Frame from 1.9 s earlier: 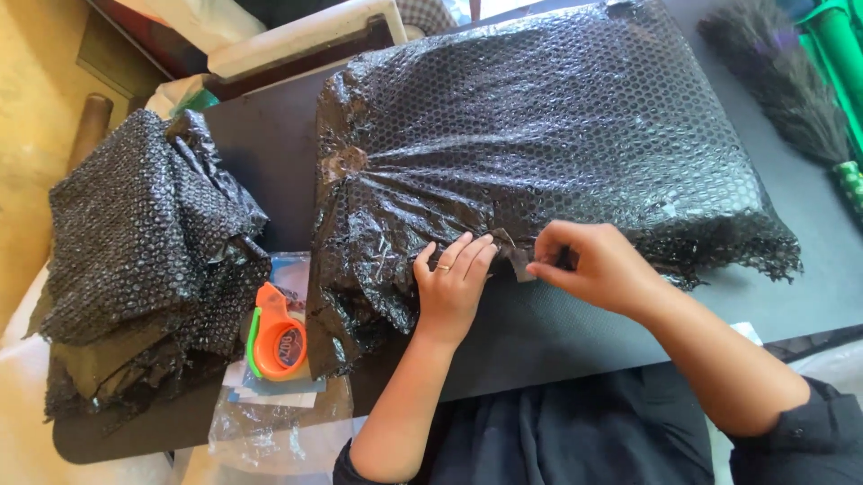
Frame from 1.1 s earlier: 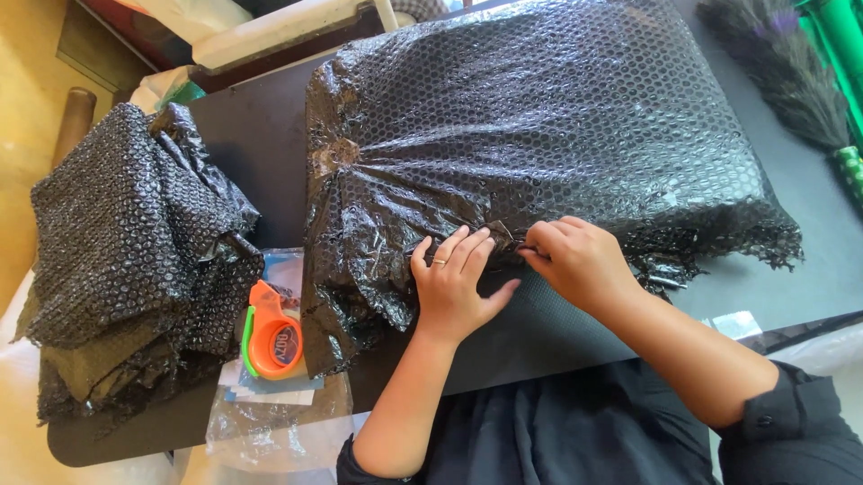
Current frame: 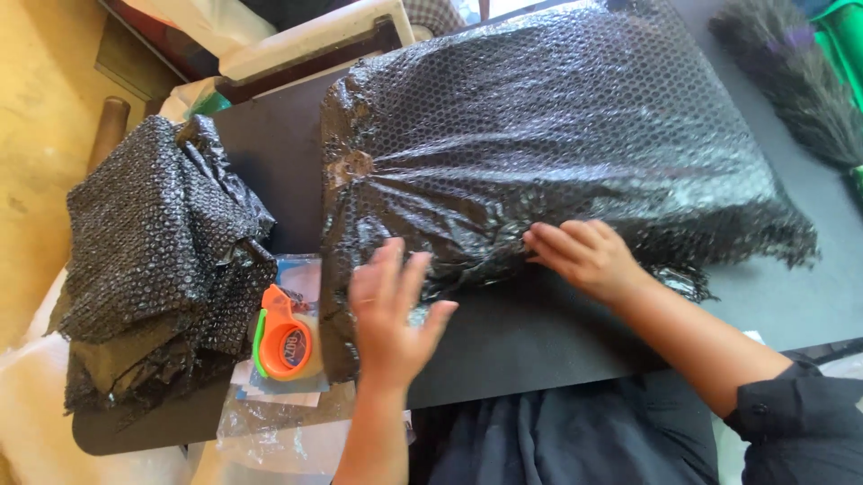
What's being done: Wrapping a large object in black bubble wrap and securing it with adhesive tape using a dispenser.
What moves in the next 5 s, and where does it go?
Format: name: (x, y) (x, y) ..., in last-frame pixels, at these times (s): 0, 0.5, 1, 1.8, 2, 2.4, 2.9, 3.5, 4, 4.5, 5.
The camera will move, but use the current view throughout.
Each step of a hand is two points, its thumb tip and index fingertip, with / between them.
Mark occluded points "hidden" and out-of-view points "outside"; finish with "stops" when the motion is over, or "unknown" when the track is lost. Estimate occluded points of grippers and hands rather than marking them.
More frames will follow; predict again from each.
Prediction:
large package in black bubble wrap: (546, 155) (557, 146) (564, 139) (563, 146) (565, 145) (576, 147) (579, 152) (588, 156) (592, 147) stops
strip of clear tape: (540, 235) (579, 221) (619, 206) stops
left hand: (452, 302)/(423, 255) (387, 305)/(360, 277) (402, 325)/(387, 296) (445, 363)/(442, 355) (463, 355)/(466, 343) (477, 338)/(492, 325) (483, 323)/(490, 315) (471, 336)/(477, 330) (479, 309)/(484, 309) (467, 298)/(456, 285) (469, 295)/(455, 286)
right hand: (530, 251)/(531, 241) (553, 243)/(551, 234) (525, 299)/(518, 279) (469, 387)/(457, 324) (472, 387)/(471, 330) (495, 366)/(505, 366) (502, 332)/(496, 313) (504, 327)/(488, 304) (495, 326)/(489, 308) (488, 299)/(493, 281) (486, 296)/(482, 289)

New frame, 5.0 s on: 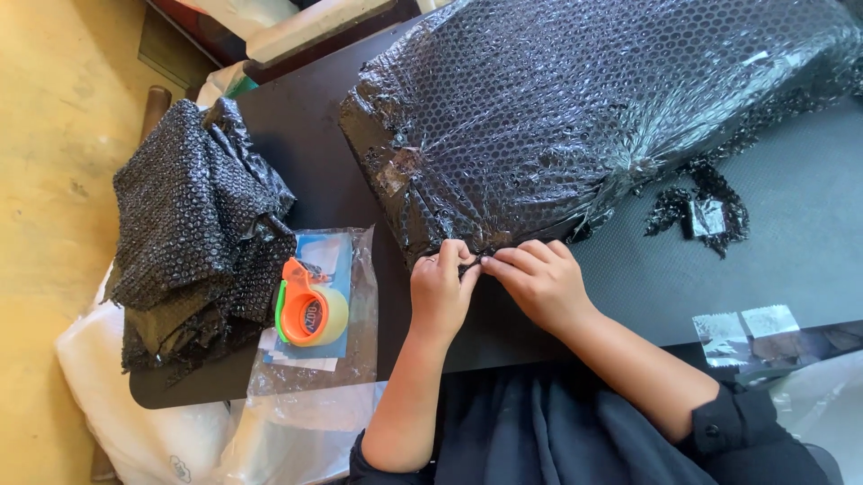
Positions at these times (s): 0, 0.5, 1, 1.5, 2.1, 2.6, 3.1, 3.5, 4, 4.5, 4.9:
large package in black bubble wrap: (588, 112) (591, 115) (590, 117) (563, 103) stops
left hand: (479, 269)/(463, 260) (486, 271)/(467, 262) (522, 311)/(493, 272) (524, 296)/(493, 266) (482, 261)/(459, 234) (478, 263)/(458, 234) (473, 248)/(464, 225) (470, 247)/(465, 225) (472, 250)/(463, 229) (480, 250)/(464, 226) (473, 255)/(464, 233)
right hand: (491, 270)/(488, 263) (504, 261)/(494, 259) (503, 256)/(492, 258) (750, 239)/(743, 227) (602, 311)/(592, 285) (491, 276)/(490, 230) (492, 245)/(495, 248) (523, 236)/(533, 224) (553, 210)/(563, 165) (506, 234)/(484, 199) (474, 271)/(450, 226)

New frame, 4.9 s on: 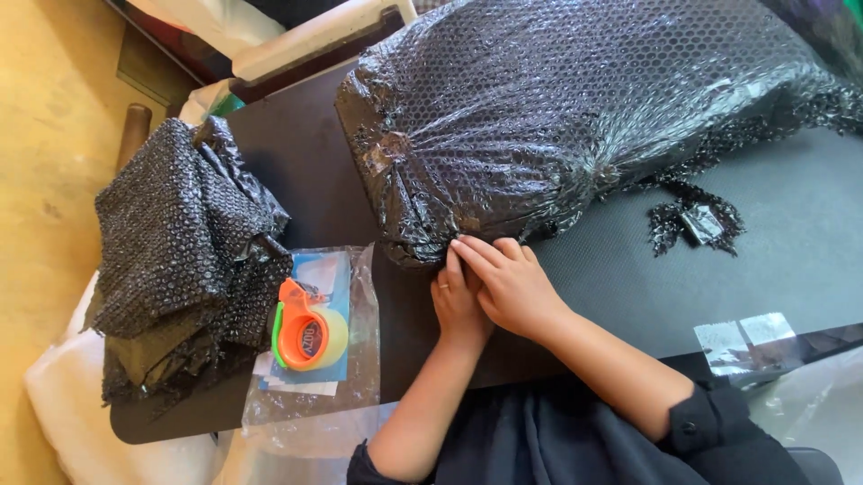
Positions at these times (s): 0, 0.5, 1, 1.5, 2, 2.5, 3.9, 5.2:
large package in black bubble wrap: (564, 119) (564, 119) (564, 119) (564, 119) (564, 119) (564, 119) (564, 119) (570, 99)
strip of clear tape: (769, 337) (769, 337) (776, 340) (753, 346) (434, 271) (417, 249) (421, 245) (453, 246)
left hand: (482, 271)/(471, 249) (499, 270)/(472, 244) (522, 272)/(471, 244) (539, 264)/(477, 241) (530, 256)/(482, 241) (540, 272)/(515, 278) (531, 284)/(503, 266) (471, 275)/(467, 263)
right hand: (482, 287)/(458, 243) (862, 310)/outside (788, 359)/(798, 358) (781, 339)/(785, 349) (470, 268)/(468, 267) (448, 252)/(451, 255) (432, 239)/(440, 244) (491, 282)/(479, 269)

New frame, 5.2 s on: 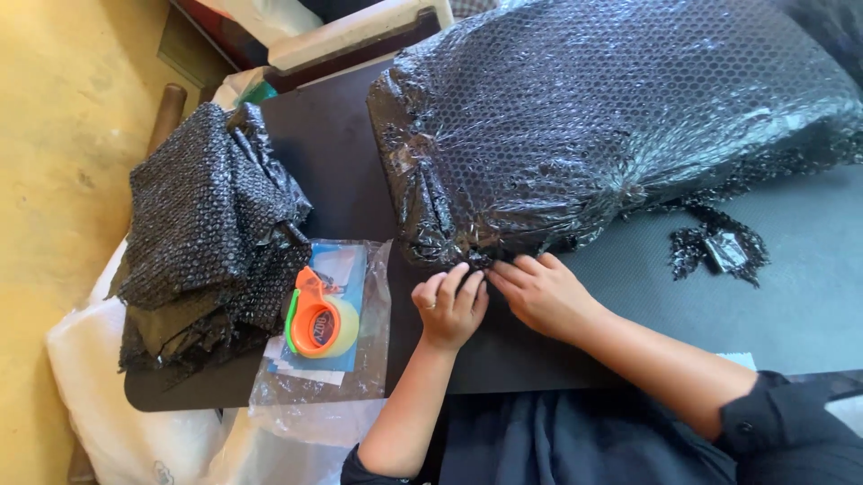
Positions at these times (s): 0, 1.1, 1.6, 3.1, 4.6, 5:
large package in black bubble wrap: (600, 119) (557, 130) (548, 129) (552, 133) stops
strip of clear tape: (472, 259) (365, 204) stops
left hand: (484, 284)/(480, 272) (486, 292)/(487, 286) (610, 279)/(654, 258) (640, 282)/(653, 284) (668, 283)/(687, 263) (712, 301)/(679, 267)
right hand: (502, 293)/(492, 279) (774, 199)/(806, 175) (759, 259)/(776, 231) (734, 285)/(746, 269) (702, 285)/(713, 286) (713, 291)/(702, 290)

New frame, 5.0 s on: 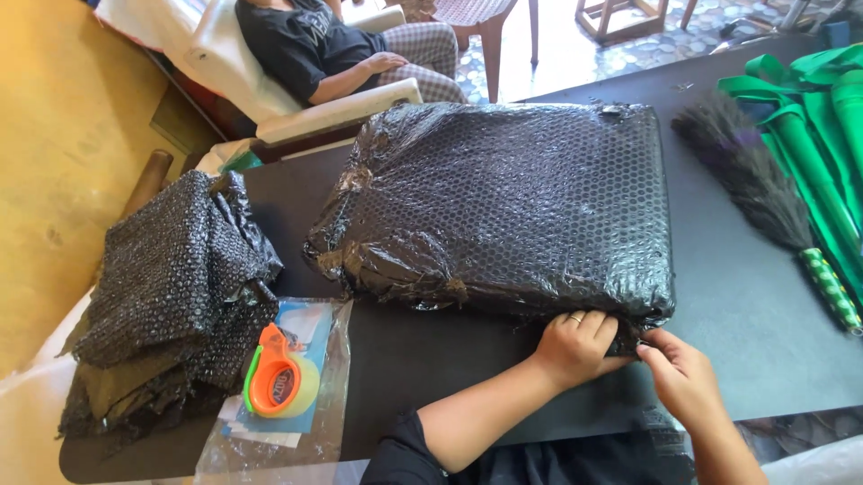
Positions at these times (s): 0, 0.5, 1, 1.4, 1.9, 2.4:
left hand: (637, 355)/(609, 324) (606, 329)/(604, 331) (599, 324)/(605, 331) (602, 323)/(606, 326) (605, 335)/(602, 316) (523, 357)/(524, 347)
right hand: (643, 348)/(636, 347) (618, 367)/(620, 334) (637, 342)/(636, 336) (624, 326)/(632, 327) (621, 310)/(627, 317) (613, 315)/(625, 311)

